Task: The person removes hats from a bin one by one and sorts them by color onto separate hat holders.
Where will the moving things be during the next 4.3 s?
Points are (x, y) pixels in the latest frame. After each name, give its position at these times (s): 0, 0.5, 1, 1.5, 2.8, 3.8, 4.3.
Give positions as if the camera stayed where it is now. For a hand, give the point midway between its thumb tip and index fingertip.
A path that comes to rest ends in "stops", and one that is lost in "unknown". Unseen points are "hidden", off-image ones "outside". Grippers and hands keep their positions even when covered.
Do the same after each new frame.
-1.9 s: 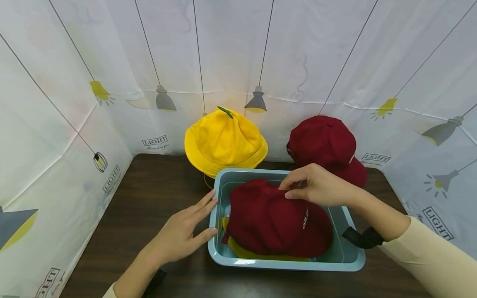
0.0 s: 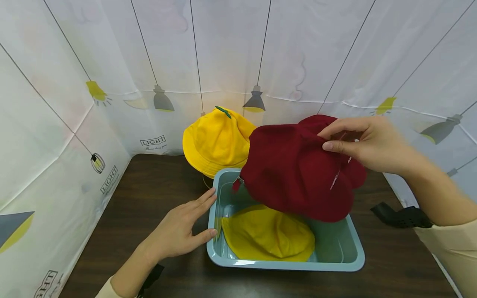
dark red baseball cap: (297, 171) (313, 151) (326, 137) (332, 131) (330, 141) (325, 145) (325, 145)
right hand: (327, 144) (347, 123) (359, 109) (362, 100) (354, 114) (351, 125) (355, 120)

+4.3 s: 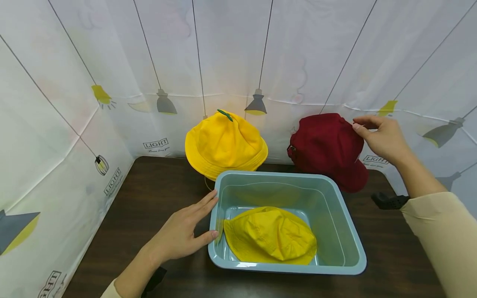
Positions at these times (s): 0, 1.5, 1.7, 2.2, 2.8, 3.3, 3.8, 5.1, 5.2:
right hand: (356, 123) (340, 127) (333, 133) (320, 145) (302, 162) (285, 182) (281, 202) (283, 216) (282, 215)

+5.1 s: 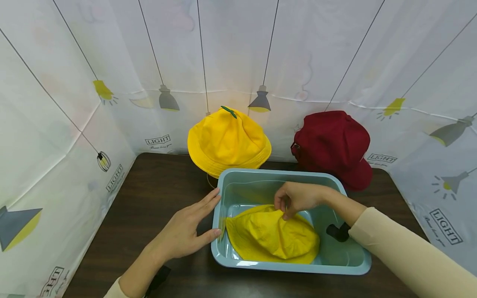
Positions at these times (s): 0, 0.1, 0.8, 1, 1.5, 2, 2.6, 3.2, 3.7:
yellow bucket hat: (274, 235) (273, 235) (276, 233) (276, 231) (279, 225) (281, 219) (281, 205) (280, 181) (276, 159)
right hand: (286, 215) (286, 214) (286, 210) (289, 208) (294, 199) (297, 191) (302, 172) (301, 147) (299, 119)

